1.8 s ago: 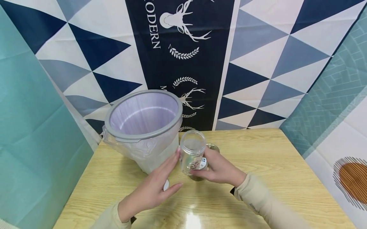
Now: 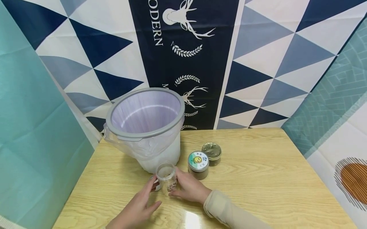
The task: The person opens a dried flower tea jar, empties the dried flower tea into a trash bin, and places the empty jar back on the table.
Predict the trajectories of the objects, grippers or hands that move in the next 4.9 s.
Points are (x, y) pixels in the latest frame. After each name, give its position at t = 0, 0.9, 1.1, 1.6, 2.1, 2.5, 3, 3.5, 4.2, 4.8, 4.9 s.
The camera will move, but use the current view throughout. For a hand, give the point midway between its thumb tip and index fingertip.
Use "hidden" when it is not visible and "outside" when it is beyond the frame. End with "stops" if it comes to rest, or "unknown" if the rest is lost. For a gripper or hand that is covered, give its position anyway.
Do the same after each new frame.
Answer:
short clear flower tea jar: (198, 170) (198, 170) (198, 170) (198, 170) (198, 171) (200, 169) (201, 168) (206, 159) (210, 144) stops
jar lid with green and white cartoon label: (198, 160) (198, 160) (198, 160) (198, 160) (199, 159) (199, 158) (198, 158) (202, 149) (205, 135) (204, 140) (203, 140)
small round white lid: (157, 185) (151, 184) (150, 184) (150, 182) (150, 182) (150, 182) (150, 182) (150, 182) hidden hidden hidden
left hand: (165, 187) (160, 183) (158, 182) (181, 200) (198, 186) (203, 172) (204, 168) (207, 158) (208, 139) (216, 139) (216, 139)
right hand: (174, 182) (171, 181) (175, 180) (198, 159) (209, 166) (205, 165) (202, 165) (208, 156) (211, 142) stops

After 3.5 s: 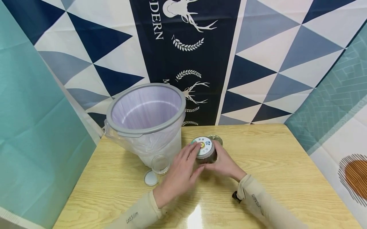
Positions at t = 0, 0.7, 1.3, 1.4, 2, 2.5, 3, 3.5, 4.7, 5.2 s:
short clear flower tea jar: (207, 156) (212, 141) (214, 141) (214, 141) (211, 145) (213, 144) (215, 142) (215, 144) stops
jar lid with green and white cartoon label: (202, 146) (206, 132) (204, 137) (204, 137) (202, 139) (203, 139) (204, 137) (204, 140) stops
left hand: (208, 155) (209, 136) (218, 136) (218, 136) (215, 136) (217, 133) (217, 134) (215, 139) (216, 140) (217, 143)
right hand: (209, 153) (212, 139) (212, 140) (212, 140) (207, 144) (209, 145) (213, 142) (212, 144) stops

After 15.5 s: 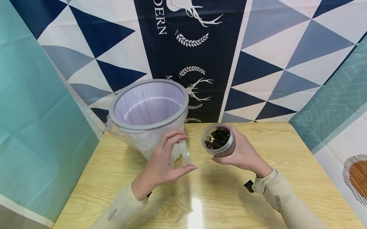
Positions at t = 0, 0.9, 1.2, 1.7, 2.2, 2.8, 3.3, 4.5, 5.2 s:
short clear flower tea jar: (219, 141) (222, 134) (223, 133) (223, 132) (226, 132) (230, 132) (227, 121) (212, 94) (182, 70)
jar lid with green and white cartoon label: (185, 153) (132, 168) (128, 166) (133, 173) (136, 175) stops
dark dried flower tea: (218, 138) (221, 131) (222, 130) (223, 130) (226, 130) (229, 129) (227, 118) (210, 92) (181, 72)
left hand: (197, 152) (141, 166) (137, 165) (142, 169) (144, 171) (133, 157) (115, 100) (123, 96) (125, 96)
right hand: (221, 142) (223, 134) (224, 133) (225, 133) (227, 133) (230, 133) (227, 123) (213, 97) (188, 75)

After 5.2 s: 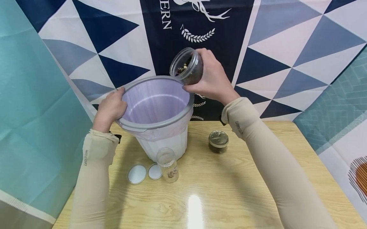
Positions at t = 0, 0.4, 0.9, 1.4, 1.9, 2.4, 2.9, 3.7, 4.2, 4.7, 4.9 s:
short clear flower tea jar: (188, 67) (179, 71) (178, 69) (177, 69) (175, 70) (177, 68) (176, 66) stops
dark dried flower tea: (186, 69) (181, 74) (180, 73) (178, 74) (176, 77) (180, 75) (180, 74) (178, 74) (178, 75) (174, 81) hidden
right hand: (193, 72) (188, 73) (187, 69) (186, 66) (185, 67) (186, 66) (185, 63) (186, 58) (186, 58) (188, 57) (185, 55)

